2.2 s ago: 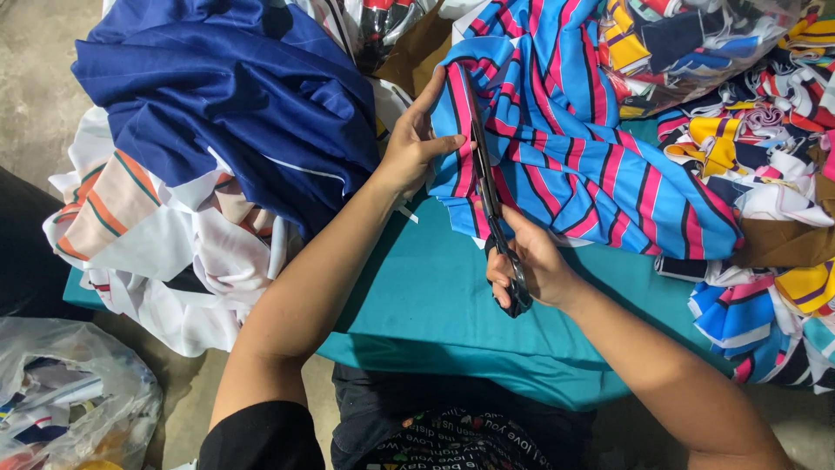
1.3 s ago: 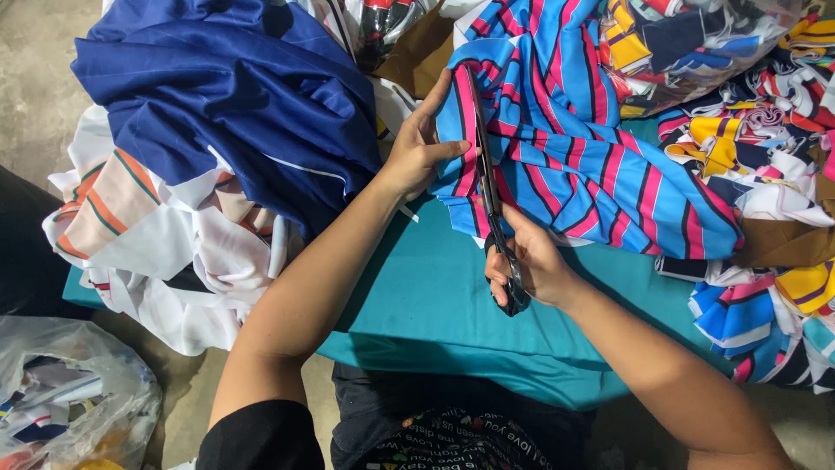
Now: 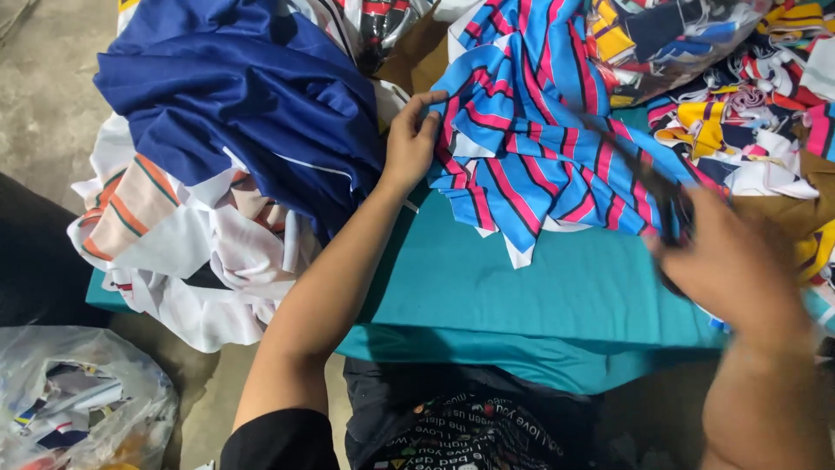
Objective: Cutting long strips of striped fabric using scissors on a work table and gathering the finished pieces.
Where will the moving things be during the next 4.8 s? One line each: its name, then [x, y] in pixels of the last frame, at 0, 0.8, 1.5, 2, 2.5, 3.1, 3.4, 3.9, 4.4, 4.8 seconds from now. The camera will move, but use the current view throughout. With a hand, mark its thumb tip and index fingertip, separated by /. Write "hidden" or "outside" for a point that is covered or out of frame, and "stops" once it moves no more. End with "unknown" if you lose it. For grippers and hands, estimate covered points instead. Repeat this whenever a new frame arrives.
large black scissors: [646, 176] [548, 88] [627, 136] [565, 96] [607, 82] [599, 82] [608, 80] [568, 104] [572, 107] [582, 94]
blue and pink striped fabric: [535, 141] [526, 135] [547, 143] [549, 145] [558, 139] [553, 136] [558, 136] [552, 141] stops
left hand: [434, 112]/[447, 95] [440, 124]/[458, 110] [446, 122]/[441, 90] [498, 104]/[503, 119] [454, 141]/[444, 78] [449, 110]/[455, 104] [443, 110]/[432, 94] [462, 111]/[467, 126] [446, 103]/[440, 109] [471, 168]/[460, 161]
right hand: [651, 237]/[684, 214] [531, 148]/[556, 104] [650, 205]/[653, 153] [550, 154]/[576, 118] [582, 143]/[616, 109] [583, 143]/[616, 110] [583, 141]/[617, 107] [565, 157]/[591, 121] [575, 165]/[589, 134] [567, 144]/[603, 118]

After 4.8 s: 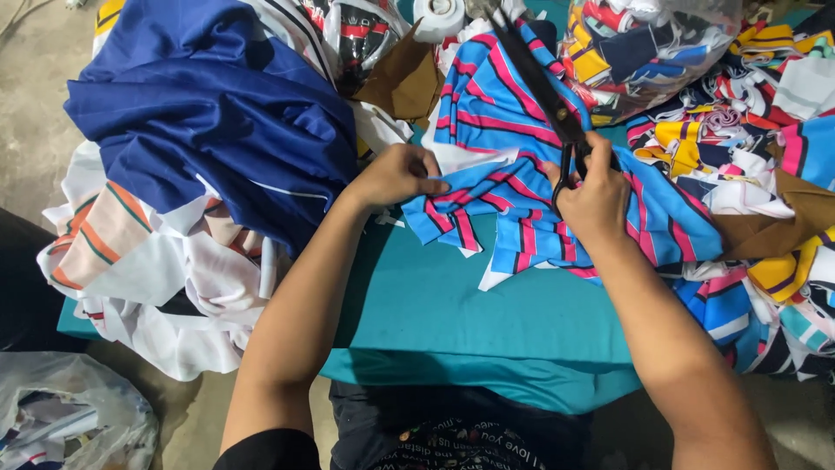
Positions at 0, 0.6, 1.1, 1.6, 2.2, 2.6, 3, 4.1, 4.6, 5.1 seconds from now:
large black scissors: [560, 115] [619, 94] [559, 129] [514, 147] [571, 117] [598, 122] [578, 126] [606, 127] [552, 120] [591, 107]
left hand: [451, 189]/[441, 181] [396, 109]/[382, 84] [414, 134]/[445, 125] [428, 150]/[443, 129] [469, 178]/[484, 166] [468, 166]/[478, 162] [434, 185]/[481, 149] [434, 166]/[441, 92] [450, 158]/[457, 98] [427, 128]/[427, 107]
right hand: [546, 164]/[580, 138] [585, 153]/[624, 128] [538, 176]/[572, 148] [530, 186]/[544, 159] [555, 172]/[584, 140] [553, 173]/[593, 144] [547, 181]/[581, 148] [561, 169]/[602, 135] [546, 178]/[574, 151] [573, 160]/[609, 128]

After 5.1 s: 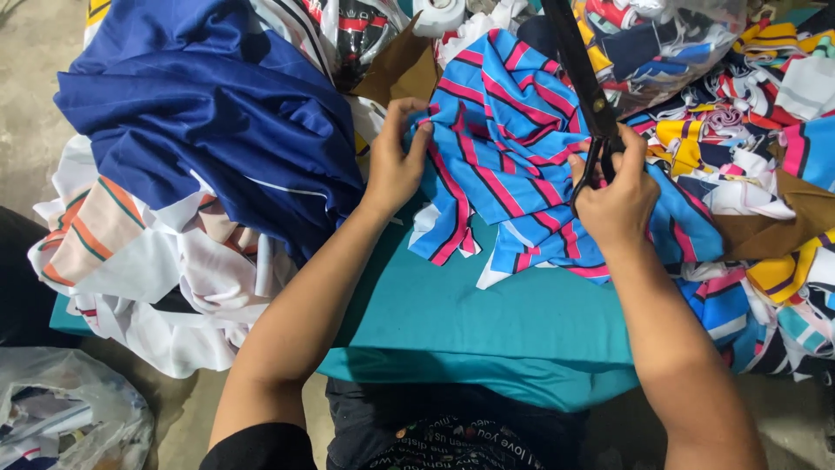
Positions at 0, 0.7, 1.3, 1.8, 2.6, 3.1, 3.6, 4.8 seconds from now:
large black scissors: [595, 104] [552, 116] [562, 110] [568, 104] [646, 116] [534, 171] [565, 162] [627, 153]
blue and pink striped fabric: [528, 159] [529, 163] [529, 160] [535, 156] [543, 159] [564, 153] [544, 157] [547, 157]
left hand: [428, 123]/[427, 102] [462, 169]/[476, 144] [479, 202]/[490, 202] [465, 181]/[486, 196] [467, 182]/[493, 183] [478, 186]/[490, 141] [462, 261]/[491, 182] [425, 86]/[419, 88]
right hand: [575, 158]/[613, 126] [557, 171]/[579, 124] [560, 165]/[588, 124] [558, 158]/[592, 116] [610, 188]/[660, 148] [539, 233]/[557, 191] [558, 224]/[576, 190] [583, 206]/[627, 181]

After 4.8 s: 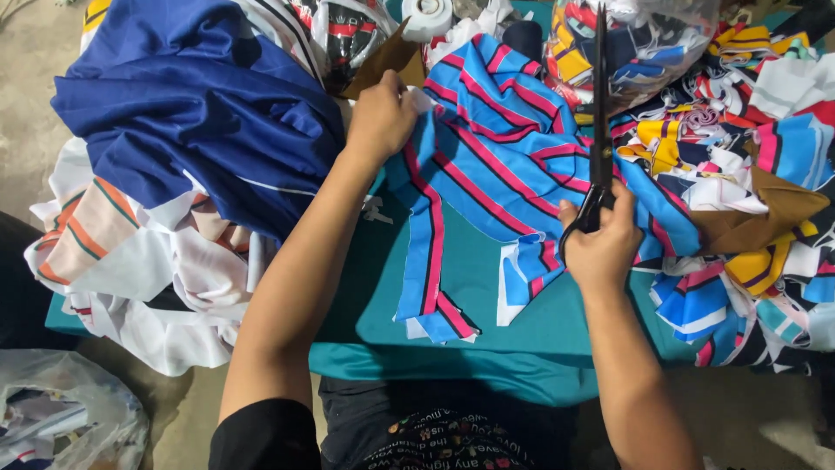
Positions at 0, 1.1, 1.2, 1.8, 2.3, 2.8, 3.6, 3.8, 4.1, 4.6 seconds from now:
large black scissors: [601, 154] [576, 156] [578, 155] [578, 156] [613, 151] [610, 151] [596, 152] [580, 157] [583, 156] [550, 172]
left hand: [409, 92]/[403, 94] [469, 88]/[460, 58] [504, 69]/[505, 51] [417, 67]/[418, 82] [411, 87]/[392, 100] [410, 148]/[401, 97] [404, 123]/[389, 120] [428, 149]/[402, 128] [441, 170]/[427, 117] [449, 175]/[439, 127]
right hand: [561, 206]/[602, 181] [549, 212]/[586, 184] [550, 211]/[586, 183] [550, 211]/[587, 182] [573, 207]/[616, 182] [570, 208]/[616, 182] [565, 209]/[600, 182] [560, 213]/[591, 185] [562, 210]/[590, 183] [531, 218]/[558, 186]

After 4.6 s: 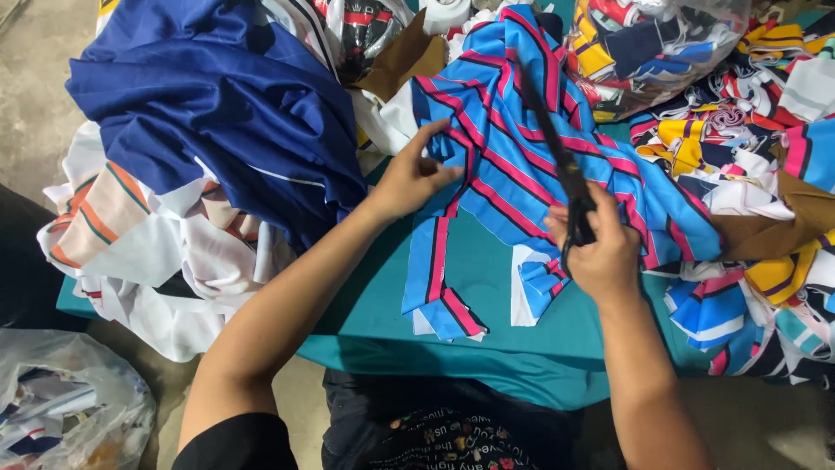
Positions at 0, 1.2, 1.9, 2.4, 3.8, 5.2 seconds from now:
large black scissors: [568, 170] [548, 173] [549, 172] [550, 172] [577, 159] [588, 158]
blue and pink striped fabric: [538, 151] [555, 152] [557, 151] [558, 151] [529, 152] [543, 153]
left hand: [463, 170]/[454, 121] [478, 172]/[474, 159] [476, 172]/[474, 135] [428, 140]/[436, 110] [425, 137]/[436, 123] [429, 151]/[452, 125]
right hand: [546, 217]/[575, 185] [546, 222]/[569, 185] [546, 221]/[569, 185] [552, 219]/[572, 183] [562, 215]/[590, 180] [571, 216]/[601, 181]

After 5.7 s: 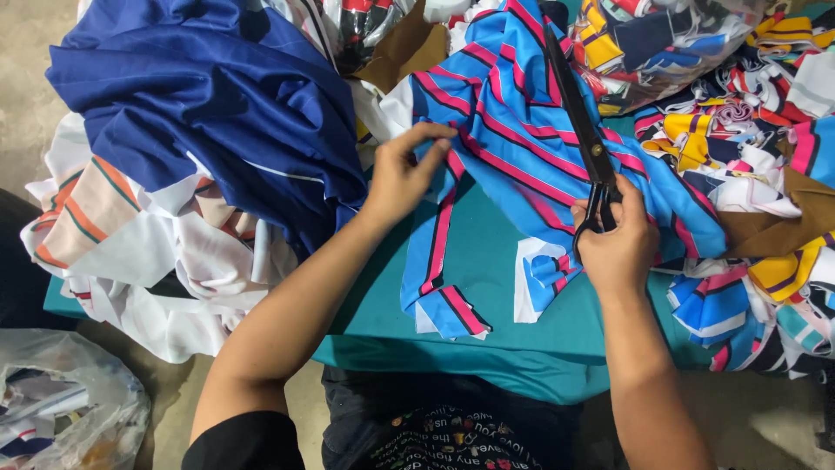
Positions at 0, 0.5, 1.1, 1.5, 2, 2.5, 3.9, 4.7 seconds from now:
large black scissors: [594, 150] [581, 167] [536, 183] [517, 221] [503, 236] [494, 241] [520, 218] [489, 209]
blue and pink striped fabric: [548, 146] [549, 153] [558, 157] [563, 160] [560, 158] [559, 157] [552, 149] [554, 148]
left hand: [446, 143]/[458, 132] [427, 137]/[448, 127] [441, 141]/[456, 114] [447, 152]/[465, 140] [419, 135]/[448, 130] [454, 154]/[466, 146] [428, 141]/[422, 99] [442, 149]/[425, 85]
right hand: [576, 210]/[608, 173] [588, 239]/[610, 179] [542, 264]/[534, 207] [526, 265]/[507, 232] [540, 293]/[489, 244] [516, 307]/[483, 255] [585, 239]/[499, 222] [580, 254]/[483, 243]

